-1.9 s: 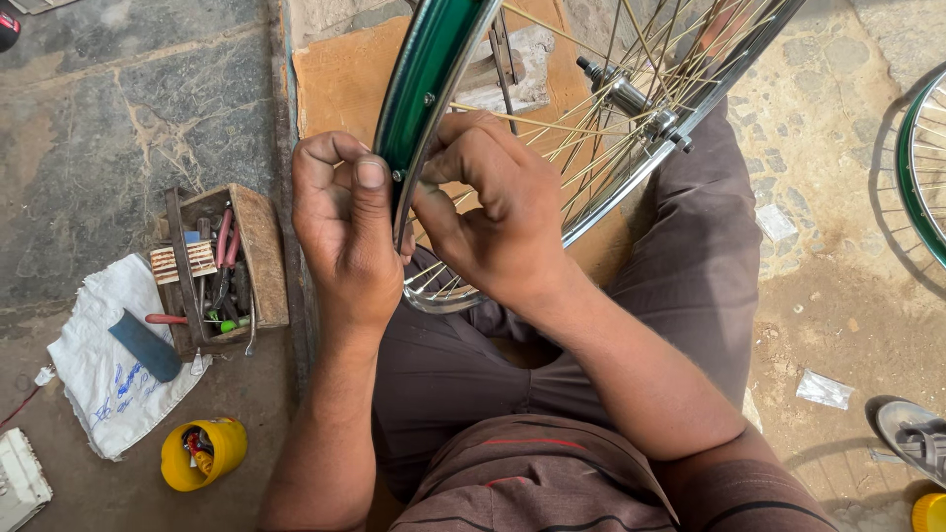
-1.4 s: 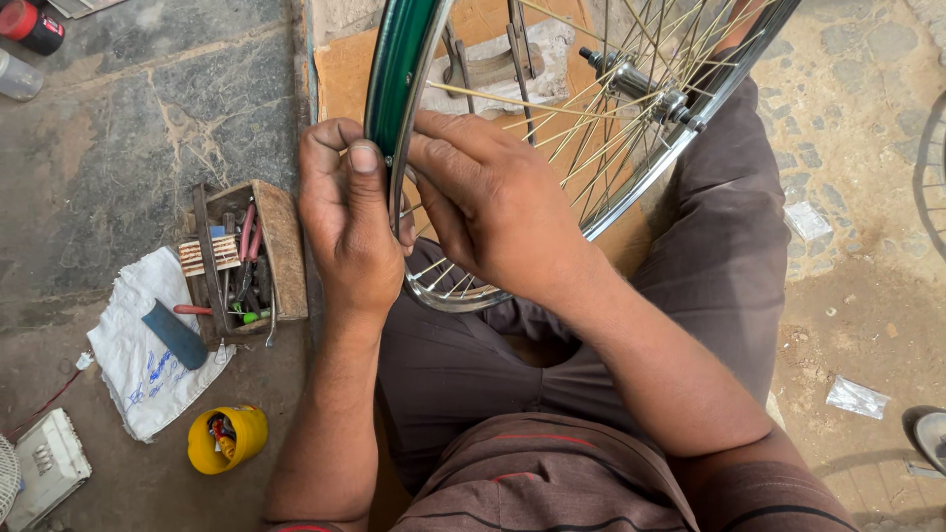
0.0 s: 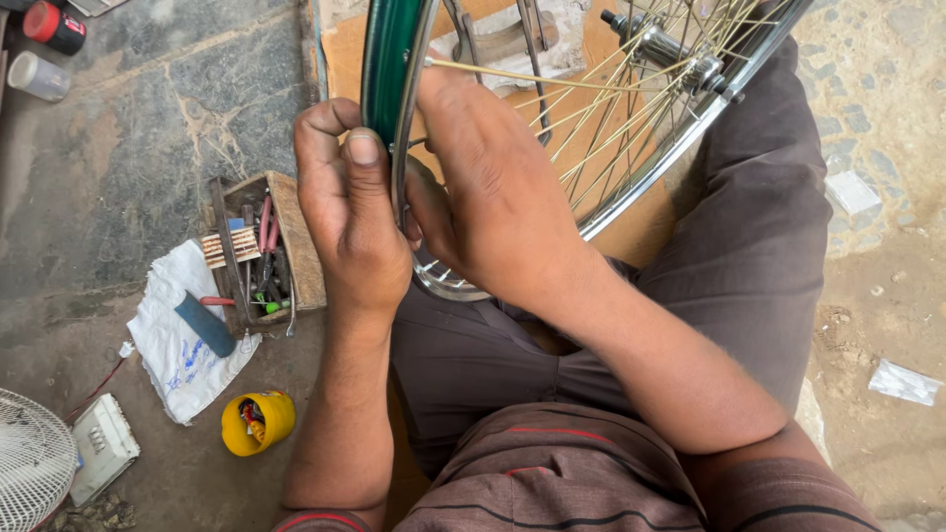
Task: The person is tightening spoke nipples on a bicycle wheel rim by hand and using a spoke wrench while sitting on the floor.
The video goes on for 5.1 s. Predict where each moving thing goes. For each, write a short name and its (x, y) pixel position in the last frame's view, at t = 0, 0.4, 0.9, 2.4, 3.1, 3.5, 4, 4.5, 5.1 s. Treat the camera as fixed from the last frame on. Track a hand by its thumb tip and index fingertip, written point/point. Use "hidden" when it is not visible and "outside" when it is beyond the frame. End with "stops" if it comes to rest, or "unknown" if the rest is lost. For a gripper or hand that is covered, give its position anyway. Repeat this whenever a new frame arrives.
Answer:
green-rimmed bicycle wheel: (584, 81) (574, 71) (613, 47) (516, 182) (474, 153) (541, 96) (543, 81) (552, 74) (564, 72)
round metal spoke wrench: hidden hidden hidden hidden hidden (525, 250) (444, 143) (433, 164) (463, 163)
left hand: (356, 140)/(374, 129) (351, 129)/(370, 125) (455, 208)/(391, 125) (411, 167)/(419, 157) (386, 182)/(382, 127) (386, 197)/(340, 129) (379, 217)/(334, 154) (392, 222)/(350, 161) (397, 223)/(358, 161)
right hand: (413, 176)/(410, 94) (425, 171)/(438, 112) (450, 142)/(427, 87) (578, 350)/(584, 346) (565, 328)/(570, 333) (533, 257)/(520, 268) (462, 140)/(453, 180) (439, 162)/(438, 130) (463, 200)/(481, 118)

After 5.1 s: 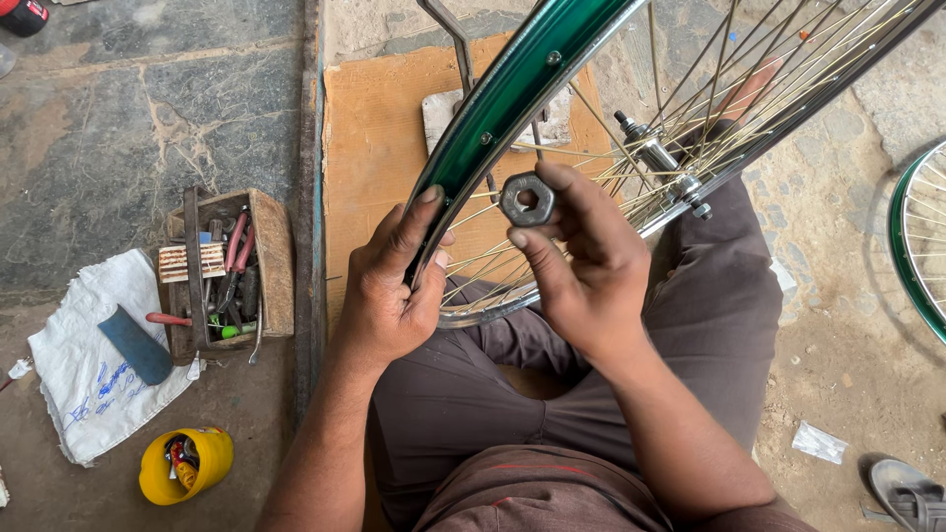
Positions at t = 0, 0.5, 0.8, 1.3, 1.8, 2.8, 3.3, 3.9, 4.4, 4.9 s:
green-rimmed bicycle wheel: (628, 133) (625, 126) (638, 127) (636, 126) (638, 124) (652, 138) (662, 127) (656, 121) (655, 136) (647, 126)
round metal spoke wrench: (526, 199) (467, 204) (465, 222) (470, 209) (485, 208) (482, 194) (475, 193) (506, 159) (441, 167) (461, 184)
left hand: (435, 249)/(431, 185) (430, 248)/(423, 186) (430, 257)/(418, 187) (424, 252)/(426, 179) (426, 255)/(430, 181) (433, 246)/(442, 166) (435, 246)/(443, 167) (451, 238)/(440, 163) (423, 239)/(423, 165) (422, 237)/(429, 168)
right hand: (523, 233)/(547, 162) (476, 217)/(473, 171) (475, 236)/(462, 195) (470, 203)/(459, 168) (477, 223)/(480, 152) (482, 239)/(494, 153) (484, 191)/(484, 147) (496, 202)/(523, 162) (458, 172)/(448, 177) (458, 202)/(457, 153)

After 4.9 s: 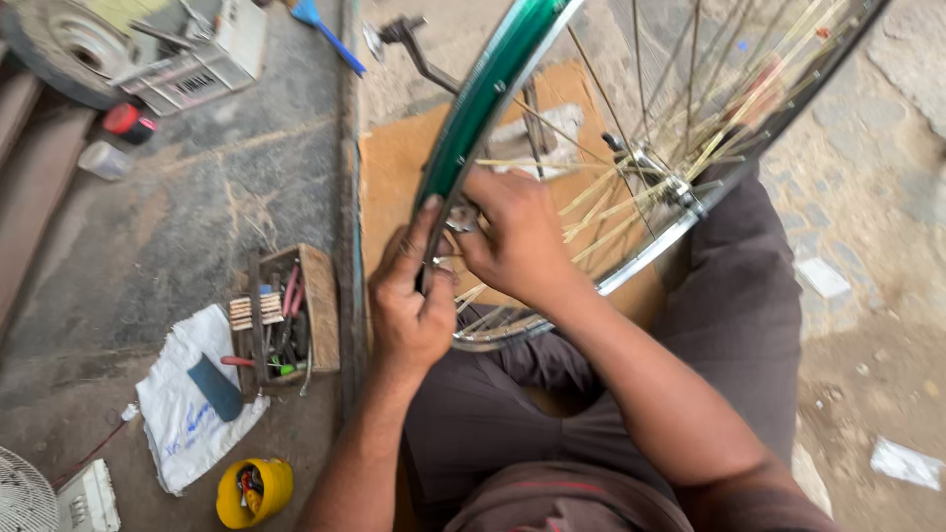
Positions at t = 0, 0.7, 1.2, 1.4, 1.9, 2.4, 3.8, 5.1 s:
green-rimmed bicycle wheel: (621, 148) (630, 160) (629, 156) (633, 159) (643, 152) (632, 160) (614, 170) (628, 160)
round metal spoke wrench: (463, 217) (450, 220) (474, 229) (468, 226) (466, 237) (528, 246) (480, 255) (498, 242)
left hand: (437, 266)/(430, 207) (436, 265)/(422, 210) (449, 274)/(443, 220) (448, 272)/(438, 219) (450, 272)/(439, 223) (454, 290)/(442, 244) (444, 288)/(441, 237) (460, 282)/(451, 235)
right hand: (462, 232)/(456, 192) (453, 260)/(450, 202) (473, 236)/(475, 204) (477, 261)/(486, 235) (459, 253)/(472, 221) (518, 275)/(535, 244) (480, 277)/(472, 233) (494, 270)/(503, 234)

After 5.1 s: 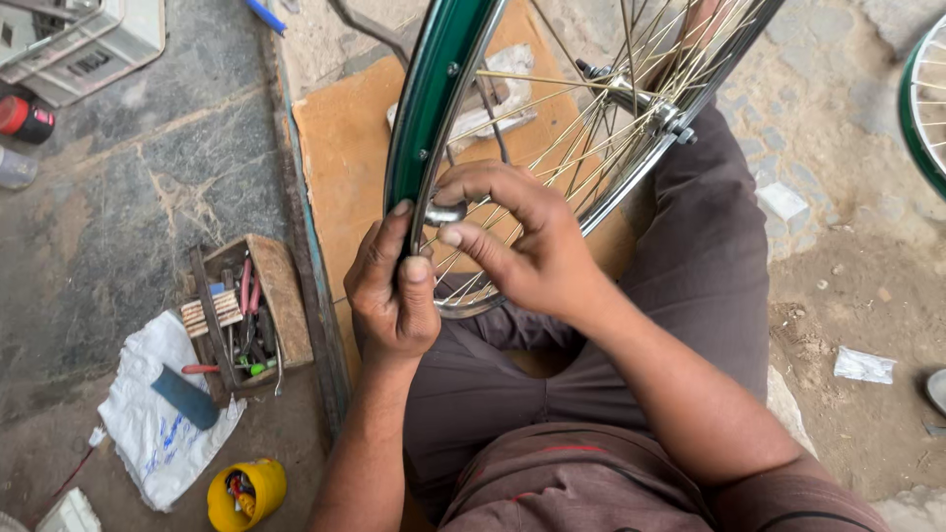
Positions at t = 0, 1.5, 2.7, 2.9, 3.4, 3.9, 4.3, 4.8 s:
green-rimmed bicycle wheel: (576, 103) (581, 98) (583, 101) (584, 82) (581, 97) (592, 108) (582, 106) (592, 105)
round metal spoke wrench: (445, 213) (426, 195) (435, 195) (491, 152) (427, 193) (439, 194) (412, 180) (436, 185)
left hand: (412, 260)/(394, 210) (396, 242)/(391, 192) (407, 238)/(401, 189) (426, 244)/(387, 190) (417, 248)/(386, 179) (416, 248)/(390, 179) (404, 237)/(375, 171) (413, 234)/(384, 170)
right hand: (445, 243)/(449, 203) (425, 199)/(420, 149) (446, 251)/(447, 193) (494, 177)/(497, 145) (431, 216)/(431, 168) (448, 194)/(434, 157) (434, 235)/(425, 203) (446, 184)/(429, 147)

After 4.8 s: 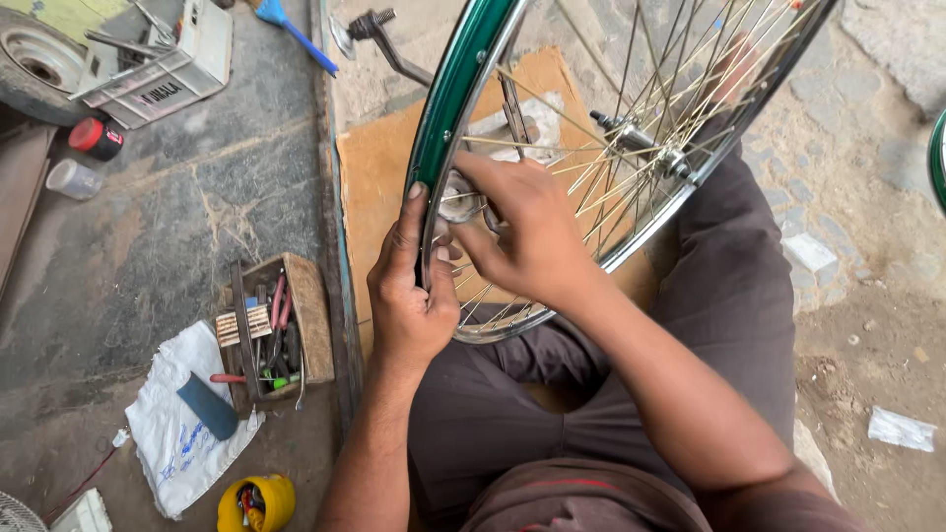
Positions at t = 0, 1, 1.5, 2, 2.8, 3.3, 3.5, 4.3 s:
round metal spoke wrench: (460, 201) (454, 191) (465, 187) (434, 189) (449, 199) (461, 200) (450, 197) (478, 215)
left hand: (435, 247)/(413, 185) (433, 241)/(411, 179) (428, 253)/(413, 187) (414, 241)/(401, 171) (425, 247)/(419, 181) (427, 250)/(423, 186) (426, 243)/(418, 178) (440, 264)/(427, 201)
right hand: (469, 201)/(455, 166) (451, 251)/(461, 183) (475, 190)/(469, 145) (431, 235)/(431, 164) (451, 202)/(454, 183) (461, 207)/(443, 160) (462, 230)/(452, 185) (482, 223)/(483, 163)

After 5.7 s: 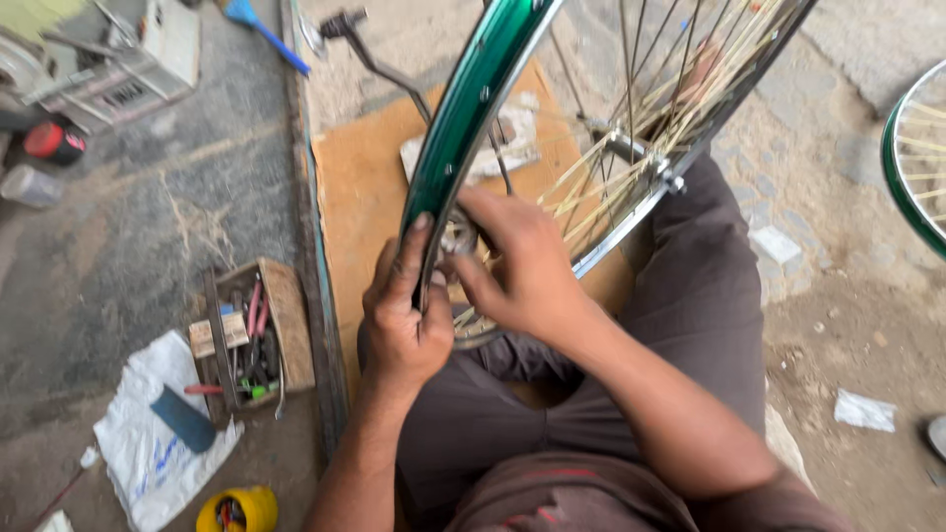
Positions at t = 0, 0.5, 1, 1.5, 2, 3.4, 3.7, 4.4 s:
green-rimmed bicycle wheel: (591, 140) (585, 147) (594, 137) (586, 141) (590, 144) (556, 152) (577, 141) (574, 142)
round metal spoke wrench: (458, 235) (459, 230) (444, 230) (429, 215) (428, 217) (405, 210) (443, 217) (434, 200)
left hand: (432, 274)/(425, 218) (430, 272)/(418, 213) (419, 275)/(408, 217) (411, 256)/(400, 198) (412, 258)/(403, 194) (399, 262)/(375, 199) (416, 265)/(403, 210) (402, 254)/(381, 194)
right hand: (464, 239)/(464, 209) (459, 280)/(468, 233) (444, 243)/(431, 215) (429, 258)/(427, 194) (431, 225)/(429, 194) (404, 230)/(406, 183) (441, 253)/(448, 179) (446, 231)/(447, 191)

